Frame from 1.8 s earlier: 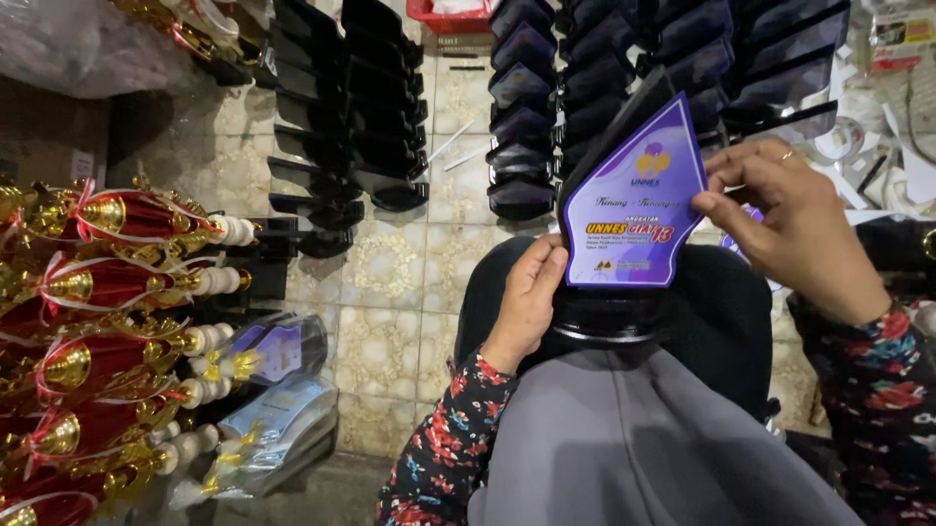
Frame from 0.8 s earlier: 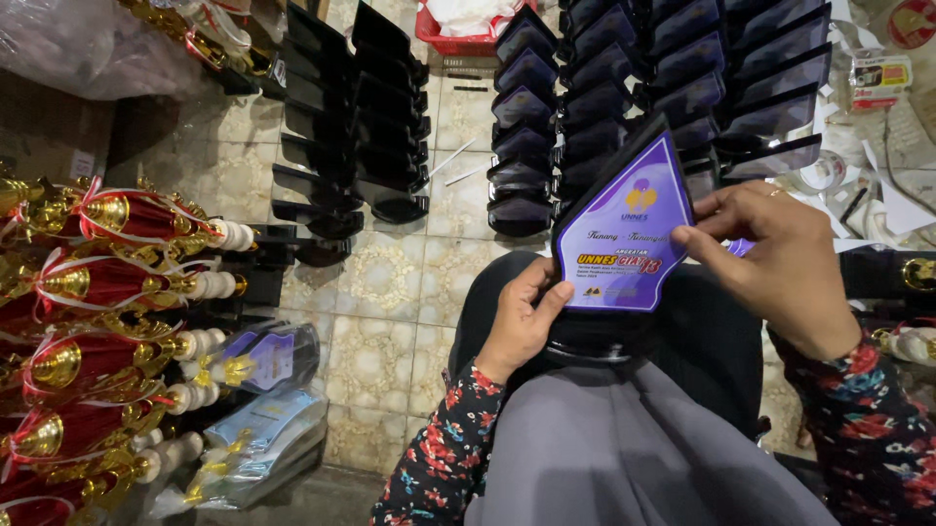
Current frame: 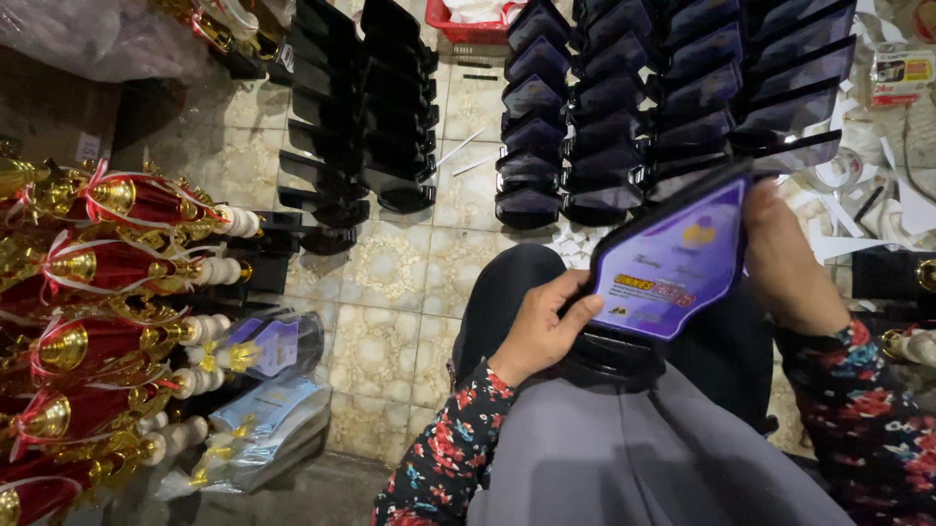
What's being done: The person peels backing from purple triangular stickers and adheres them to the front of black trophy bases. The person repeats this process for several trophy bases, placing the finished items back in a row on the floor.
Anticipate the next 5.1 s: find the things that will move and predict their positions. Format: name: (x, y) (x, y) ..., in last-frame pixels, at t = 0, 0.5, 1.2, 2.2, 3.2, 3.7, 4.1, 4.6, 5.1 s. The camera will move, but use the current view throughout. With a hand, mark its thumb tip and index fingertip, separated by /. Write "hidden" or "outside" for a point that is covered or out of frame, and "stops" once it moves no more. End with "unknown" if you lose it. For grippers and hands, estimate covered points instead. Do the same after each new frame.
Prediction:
black trophy base: (658, 275) (560, 278) (465, 71) (486, 53) (480, 35) stops
purple triangular sticker: (673, 260) (565, 284) (466, 71) (485, 48) (477, 29) stops
purple triangular sticker: hidden (770, 274) (770, 274) (770, 274) (770, 274) (770, 274) (782, 266) (792, 268) (891, 249)
left hand: (600, 300)/(604, 284) (537, 278)/(526, 190) (458, 36)/(461, 17) (469, 19)/(483, 6) (509, 0)/outside (444, 256)/(433, 223) (444, 323)/(438, 295) (461, 309)/(465, 275) (510, 290)/(501, 251)
right hand: (765, 183)/(703, 188) (592, 296)/(590, 270) (609, 270)/(597, 238) (689, 340)/(659, 324) (683, 303)/(674, 277) (799, 260)/(804, 251) (724, 277)/(775, 256) (777, 299)/(778, 296) (911, 263)/outside

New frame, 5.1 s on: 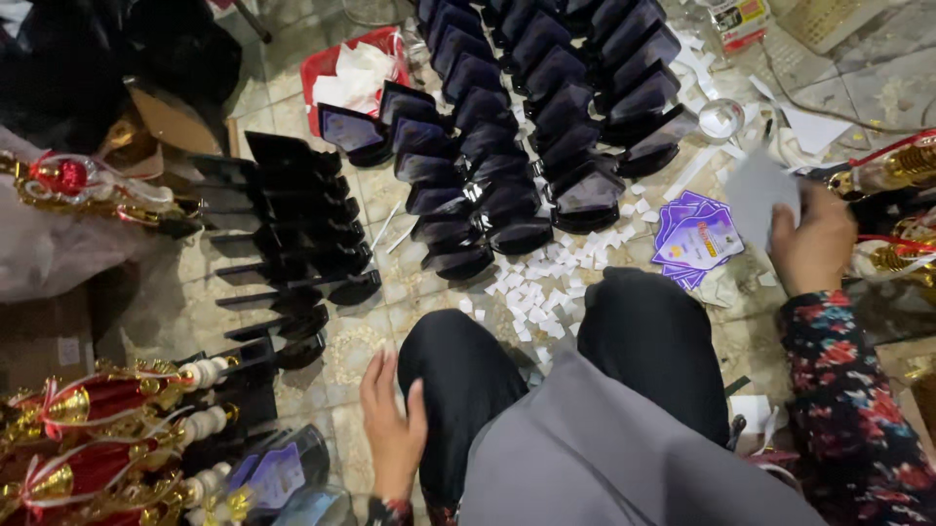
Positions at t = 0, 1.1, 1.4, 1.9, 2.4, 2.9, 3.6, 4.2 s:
purple triangular sticker: (762, 202) (461, 318) (449, 324) (450, 319) (477, 302) (466, 300) (432, 286) (453, 300)
left hand: (414, 384)/(392, 353) (456, 358)/(481, 342) (437, 359)/(460, 335) (437, 359)/(458, 332) (487, 349)/(488, 366) (473, 340)/(479, 350) (441, 323)/(446, 290) (464, 318)/(473, 312)
right hand: (783, 209)/(796, 184) (495, 334)/(505, 314) (488, 341)/(502, 316) (502, 320)/(511, 306) (519, 302)/(527, 302) (512, 320)/(508, 309) (502, 367)/(477, 359) (499, 364)/(484, 368)

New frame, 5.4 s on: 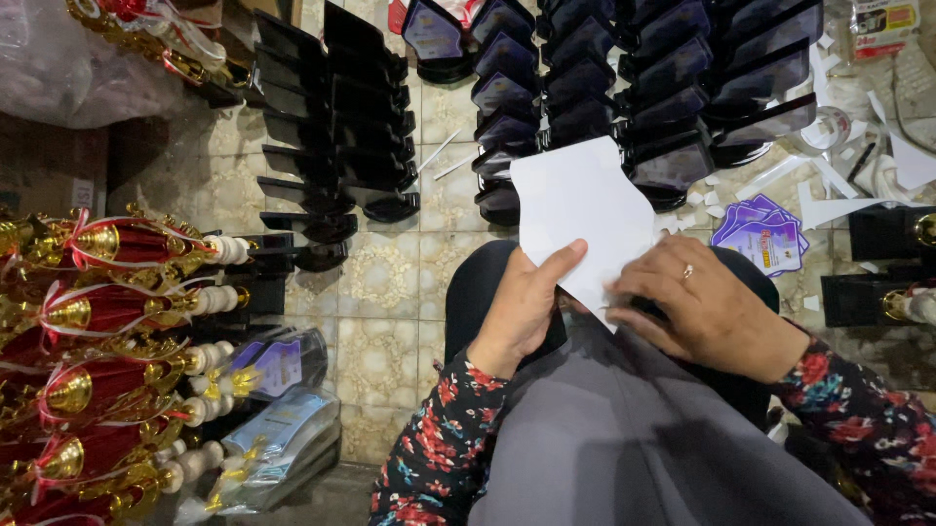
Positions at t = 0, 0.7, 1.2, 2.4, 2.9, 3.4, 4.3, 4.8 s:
purple triangular sticker: (584, 222) (573, 219) (618, 216) (599, 207) (601, 193) (608, 203) (591, 224) (610, 229)
left hand: (581, 246)/(586, 235) (574, 243)/(580, 237) (581, 245)/(587, 248) (573, 259)/(584, 250) (572, 251)/(584, 240) (574, 261)/(591, 257) (558, 236)/(548, 227) (577, 252)/(587, 241)
right hand: (611, 317)/(618, 285) (627, 307)/(610, 305) (618, 278)/(633, 260) (589, 246)/(592, 242) (589, 237)/(596, 237) (590, 253)/(602, 247) (590, 320)/(595, 291) (587, 244)/(612, 239)

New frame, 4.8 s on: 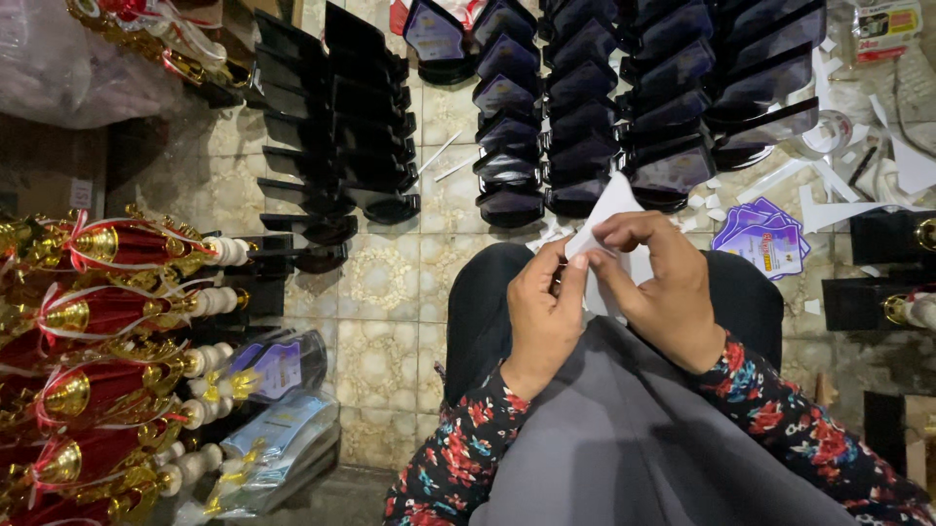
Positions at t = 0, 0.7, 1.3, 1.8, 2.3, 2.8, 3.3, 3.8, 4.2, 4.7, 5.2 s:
purple triangular sticker: (611, 234) (620, 226) (608, 216) (638, 238) (681, 203) (673, 197) (653, 197) (648, 200) (609, 245) (542, 222) (559, 249)
left hand: (579, 256)/(588, 245) (585, 256)/(593, 241) (583, 257)/(586, 234) (548, 241)/(549, 235) (604, 277)/(604, 234) (600, 263)/(606, 231) (587, 263)/(590, 231) (592, 268)/(605, 238) (565, 246)/(536, 232) (501, 219)/(503, 211) (518, 246)/(492, 203)
right hand: (588, 249)/(614, 244) (602, 241)/(611, 238) (611, 258)/(615, 265) (598, 315)/(590, 311) (602, 264)/(626, 244) (607, 245)/(625, 217) (595, 243)/(614, 234) (606, 238)/(615, 240) (684, 224)/(683, 229) (660, 247)/(678, 222) (600, 237)/(597, 216)

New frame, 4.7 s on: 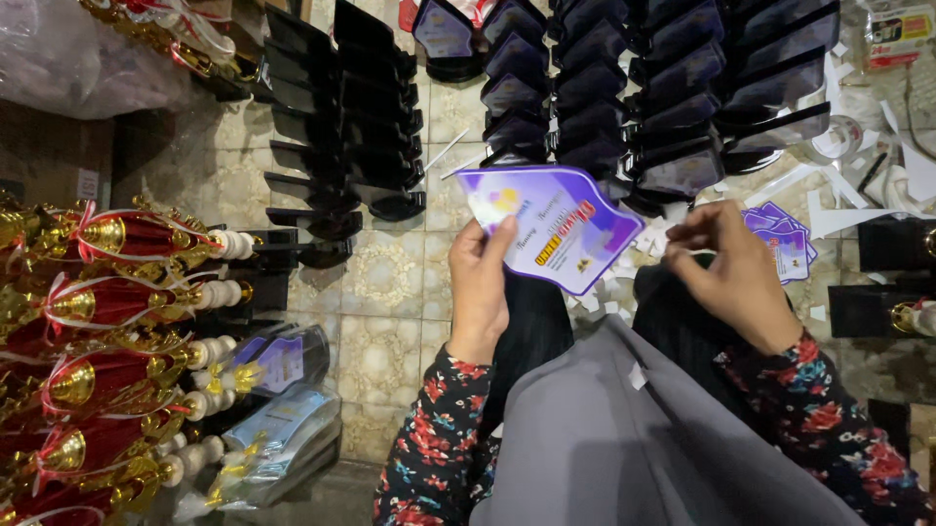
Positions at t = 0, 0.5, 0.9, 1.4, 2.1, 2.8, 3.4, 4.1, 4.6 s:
purple triangular sticker: (553, 224) (569, 252) (615, 182) (608, 177) (613, 179) (595, 290) (673, 193) (623, 206) (614, 212)
black trophy base: (312, 253) (312, 253) (312, 253) (304, 252) (353, 295) (567, 210) (601, 209) (605, 219) (605, 225)
left hand: (512, 221)/(514, 213) (528, 248)/(503, 204) (393, 218)/(357, 210) (270, 260)/(240, 232) (308, 278)/(301, 287) (537, 125)/(545, 132) (556, 224)/(569, 191) (549, 231)/(568, 202) (554, 247)/(572, 214)
right hand: (671, 252)/(690, 227) (610, 240)/(608, 219) (658, 199)/(662, 202) (651, 194)/(660, 192) (653, 198)/(662, 204) (630, 272)/(627, 271) (732, 208)/(730, 213) (685, 211)/(690, 218) (680, 215)/(688, 223)

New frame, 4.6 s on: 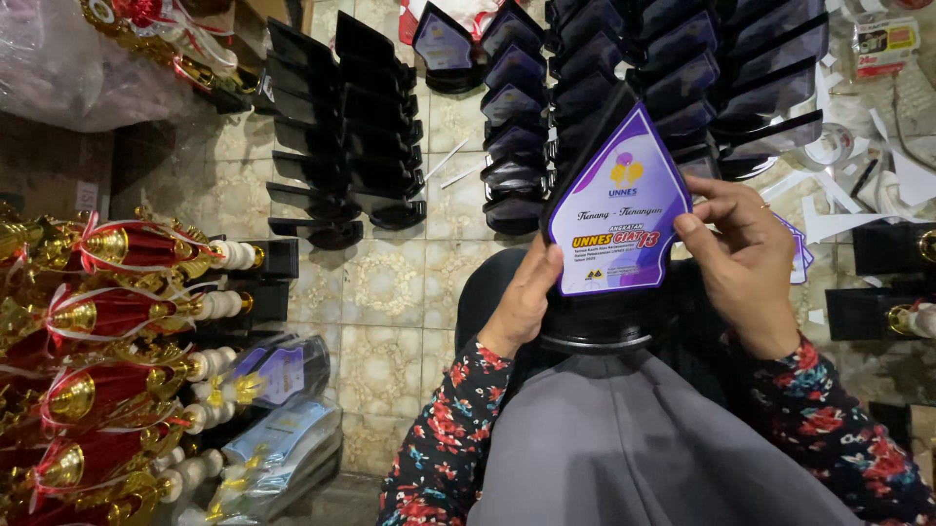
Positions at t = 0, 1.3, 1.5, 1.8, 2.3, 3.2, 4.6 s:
purple triangular sticker: (617, 213) (612, 228) (621, 238) (671, 287) (584, 225) (423, 111) (454, 67)
black trophy base: (607, 226) (604, 241) (614, 251) (656, 297) (582, 240) (418, 103) (458, 68)
left hand: (558, 248)/(575, 216) (575, 277)/(572, 237) (581, 285)/(578, 239) (620, 327)/(626, 291) (547, 269)/(547, 236) (405, 100)/(402, 67) (433, 59)/(448, 29)
right hand: (683, 215)/(691, 222) (673, 230)/(710, 228) (645, 277)/(673, 176) (732, 163)/(730, 213) (607, 287)/(625, 269) (545, 294)/(540, 280) (584, 309)/(578, 293)

